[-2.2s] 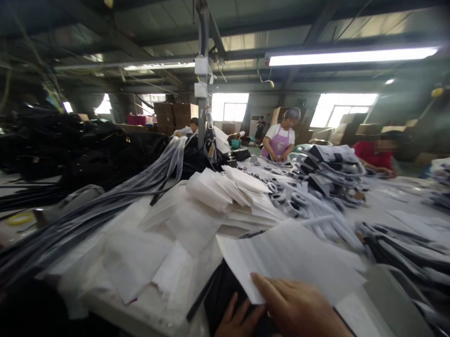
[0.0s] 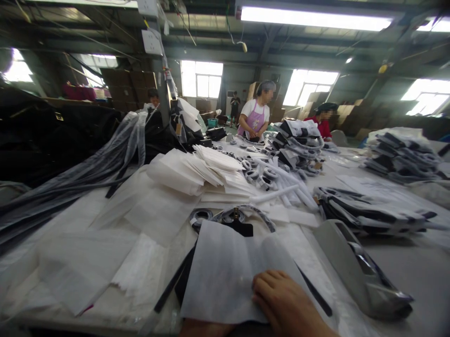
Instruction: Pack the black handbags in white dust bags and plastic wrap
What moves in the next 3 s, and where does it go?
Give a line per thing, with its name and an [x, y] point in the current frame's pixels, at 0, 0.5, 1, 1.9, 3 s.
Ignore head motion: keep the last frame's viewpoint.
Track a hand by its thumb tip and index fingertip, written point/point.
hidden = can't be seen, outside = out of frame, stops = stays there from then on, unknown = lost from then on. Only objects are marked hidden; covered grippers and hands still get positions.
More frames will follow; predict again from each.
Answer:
right hand: [258, 297]/[255, 302] [261, 298]/[234, 275] [261, 304]/[238, 275] [259, 295]/[241, 282] [255, 292]/[240, 274]

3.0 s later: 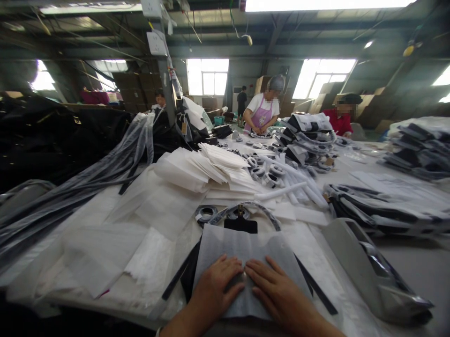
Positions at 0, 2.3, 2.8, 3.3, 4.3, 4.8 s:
black handbag: [243, 275] [241, 246] [240, 245] [239, 244] [240, 247] [243, 270]
translucent white wrapping sheet: [244, 271] [241, 245] [241, 244] [240, 242] [236, 245] [246, 267]
left hand: [240, 285]/[245, 271] [225, 255]/[224, 242] unknown
right hand: [257, 288]/[243, 269] [262, 247]/[261, 246] unknown

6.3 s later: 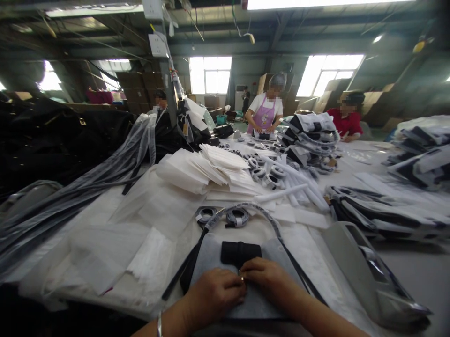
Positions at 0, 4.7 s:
left hand: [244, 299]/[245, 293] [251, 321]/[253, 281]
right hand: [246, 277]/[240, 280] [268, 306]/[254, 291]

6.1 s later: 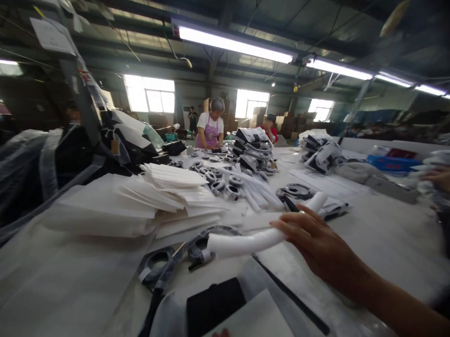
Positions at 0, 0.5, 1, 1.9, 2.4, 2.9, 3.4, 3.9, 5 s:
black handbag: [226, 323] [226, 323] outside outside outside outside outside outside outside
translucent white wrapping sheet: [229, 323] [229, 323] outside outside outside outside outside outside outside
long white foam strip: [267, 239] [290, 306] outside hidden hidden hidden hidden hidden hidden

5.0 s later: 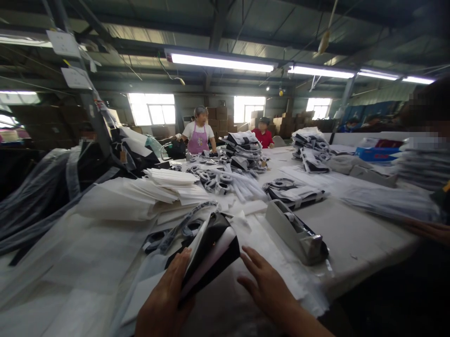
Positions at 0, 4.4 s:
black handbag: [200, 270] [192, 291]
translucent white wrapping sheet: [172, 276] [189, 293]
folded white foam pad: [169, 281] [190, 297]
left hand: [174, 290]/[185, 254] [210, 304]/[217, 289]
right hand: [241, 277]/[237, 258] [205, 232]/[207, 228]

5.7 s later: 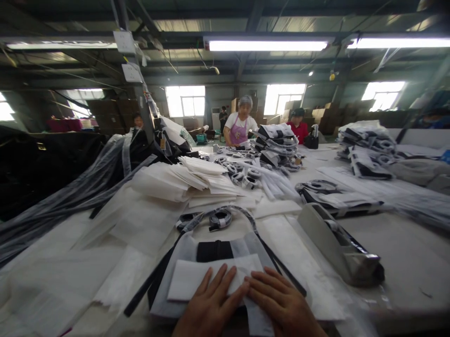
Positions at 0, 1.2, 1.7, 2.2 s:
long white foam strip: [255, 304] [257, 317] [257, 313] [256, 309]
left hand: [224, 298]/[249, 284] [237, 306]/[253, 291] [236, 303]/[252, 291] [234, 302]/[253, 292]
right hand: [267, 306]/[245, 289] outside unknown

